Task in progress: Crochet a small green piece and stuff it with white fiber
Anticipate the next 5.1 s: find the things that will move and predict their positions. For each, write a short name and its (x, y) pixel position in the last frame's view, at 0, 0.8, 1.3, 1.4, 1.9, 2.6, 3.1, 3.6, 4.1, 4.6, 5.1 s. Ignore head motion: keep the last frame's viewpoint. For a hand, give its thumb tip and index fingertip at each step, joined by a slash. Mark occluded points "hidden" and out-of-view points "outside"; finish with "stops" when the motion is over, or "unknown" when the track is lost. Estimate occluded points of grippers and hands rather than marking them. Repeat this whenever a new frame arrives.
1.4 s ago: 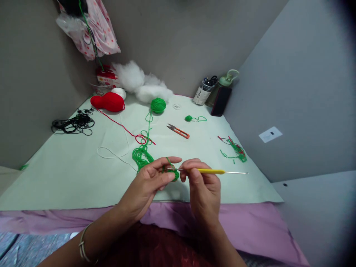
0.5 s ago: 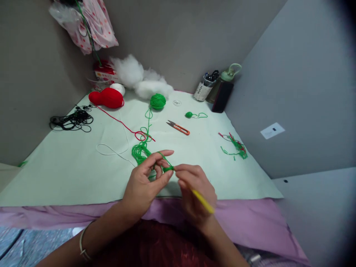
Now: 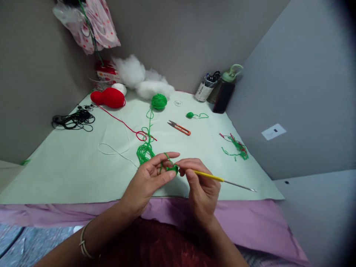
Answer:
yellow-handled crochet hook: (210, 177) (207, 162) (187, 207) (196, 198) (208, 175) (215, 169) (216, 171) (219, 176) (217, 184) (209, 187) (211, 165)
loose green yarn: (145, 153) (145, 153) (145, 152) (148, 154) (149, 153) stops
left hand: (180, 170)/(179, 154) (173, 169)/(177, 158) (174, 169)/(172, 149) (174, 166)/(176, 154) (175, 166)/(175, 153) (174, 164)/(175, 160) (175, 165)/(174, 163) (176, 165)/(173, 164) (175, 166)/(174, 164) (181, 170)/(180, 153) (178, 168)/(176, 151)
right hand: (185, 168)/(177, 166) (194, 161)/(184, 165) (175, 178)/(165, 172) (179, 175)/(170, 170) (186, 167)/(177, 167) (195, 164)/(188, 166) (196, 165)/(188, 166) (193, 168)/(187, 168) (191, 174)/(185, 171) (184, 175)/(177, 170) (198, 163)/(188, 166)

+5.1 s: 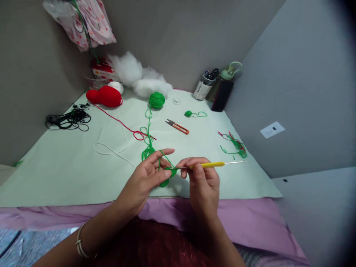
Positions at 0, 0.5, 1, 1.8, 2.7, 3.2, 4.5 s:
yellow-handled crochet hook: (209, 165) (191, 208) (190, 198) (209, 163) (209, 174) (205, 170) (209, 177)
left hand: (175, 169)/(174, 150) (176, 169)/(175, 151) (177, 167)/(174, 151) (175, 170)/(177, 157) (179, 170)/(179, 154) stops
right hand: (195, 163)/(185, 167) (177, 180)/(169, 174) (174, 175)/(167, 168) (196, 162)/(186, 166) (184, 168)/(176, 166) (189, 166)/(181, 166) (187, 168)/(179, 167)

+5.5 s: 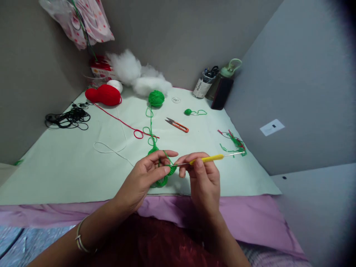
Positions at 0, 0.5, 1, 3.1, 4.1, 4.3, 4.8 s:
yellow-handled crochet hook: (209, 159) (211, 185) (181, 198) (203, 161) (205, 160) stops
small green crochet piece: (171, 170) (173, 167) (164, 168) (191, 172) (192, 166) (192, 172) (188, 172)
loose green yarn: (154, 152) (153, 154) (159, 179) (149, 169) (149, 169) (149, 169) (157, 171)
left hand: (172, 165)/(176, 154) (176, 162)/(179, 152) (171, 161)/(169, 146) unknown
right hand: (196, 157)/(185, 162) (189, 172)/(179, 167) (172, 173)/(162, 165) (198, 158)/(195, 160) (201, 156)/(196, 160) (201, 157)/(196, 159) (199, 154)/(192, 159)

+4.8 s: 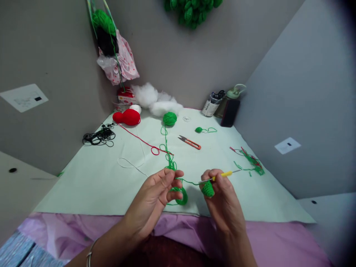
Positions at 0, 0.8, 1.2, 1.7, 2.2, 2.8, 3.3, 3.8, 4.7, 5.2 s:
yellow-handled crochet hook: (222, 176) (226, 177) (235, 179) (227, 180) (230, 179) (241, 197) (222, 204) (225, 179) (232, 186) (234, 189)
small green crochet piece: (207, 189) (208, 191) (209, 190) (195, 185) (189, 186) (187, 181) (189, 184) (192, 186) (190, 186) (184, 179)
loose green yarn: (177, 187) (182, 191) (157, 163) (164, 167) (161, 167) (166, 167) (167, 171) (165, 169) (164, 169) (171, 166)
left hand: (177, 171)/(178, 177) (185, 158)/(188, 172) (192, 169)/(200, 174) (197, 184)/(194, 161) (192, 184)/(189, 163) (193, 179)/(191, 163) (193, 179)/(193, 167) (191, 182)/(195, 170) (195, 184)/(193, 165) (190, 177)/(192, 168)
right hand: (217, 173)/(210, 176) (220, 174)/(212, 178) (223, 174)/(216, 179) (214, 175)/(206, 176) (217, 175)/(205, 179) (211, 186)/(204, 183) (201, 185)/(195, 181) (211, 176)/(203, 178) (209, 181)/(201, 182) (207, 182)/(199, 179)

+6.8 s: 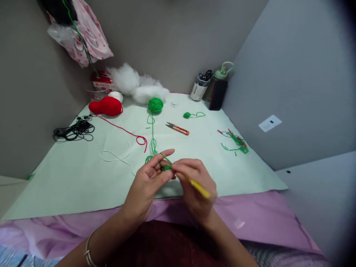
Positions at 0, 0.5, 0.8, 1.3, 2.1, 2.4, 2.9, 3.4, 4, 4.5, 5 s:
yellow-handled crochet hook: (200, 189) (204, 168) (207, 160) (191, 203) (218, 173) (209, 164) (211, 183) (208, 172) (205, 171) (211, 163) (214, 180)
small green crochet piece: (167, 169) (174, 174) (172, 172) (167, 171) (168, 166) (174, 171) (167, 171) (174, 174) (173, 173) (169, 172) (167, 171)
loose green yarn: (151, 156) (161, 150) (158, 151) (153, 153) (163, 149) (161, 152) (153, 154) (161, 153) (161, 153) (159, 154) (153, 154)
left hand: (176, 168)/(175, 151) (176, 170)/(179, 156) (173, 168)/(176, 156) (175, 170)/(171, 151) (170, 162)/(175, 154) (177, 169)/(178, 153) (173, 169)/(172, 155) (177, 170)/(176, 153) (175, 168)/(175, 152) (173, 168)/(174, 155) (173, 170)/(172, 155)
right hand: (178, 173)/(170, 168) (186, 163)/(179, 163) (196, 159)/(187, 162) (177, 179)/(168, 174) (192, 166)/(185, 164) (190, 161)/(182, 162) (185, 175)/(175, 171) (189, 167)/(180, 167) (187, 165)/(179, 165) (195, 163)/(184, 165) (187, 174)/(177, 171)

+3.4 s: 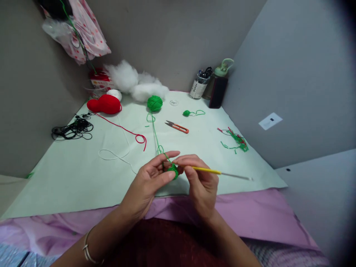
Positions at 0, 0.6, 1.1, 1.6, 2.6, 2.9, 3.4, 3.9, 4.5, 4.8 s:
yellow-handled crochet hook: (207, 170) (204, 168) (210, 160) (213, 178) (198, 157) (193, 157) (182, 157) (170, 158) (197, 162) (201, 155)
small green crochet piece: (173, 171) (172, 171) (168, 169) (166, 168) (166, 170) (161, 169) (150, 168) (140, 167) (166, 169) (166, 170)
loose green yarn: (160, 151) (159, 151) (157, 152) (152, 151) (134, 161) (128, 162) (119, 165) (110, 168) (145, 154) (153, 151)
left hand: (176, 168)/(175, 150) (174, 165)/(174, 149) (172, 166)/(173, 152) (171, 167)/(171, 152) (162, 179)/(167, 157) unknown
right hand: (188, 165)/(179, 165) (186, 162)/(178, 163) (194, 160)/(183, 163) (186, 172)/(176, 168) (181, 165)/(177, 162) unknown

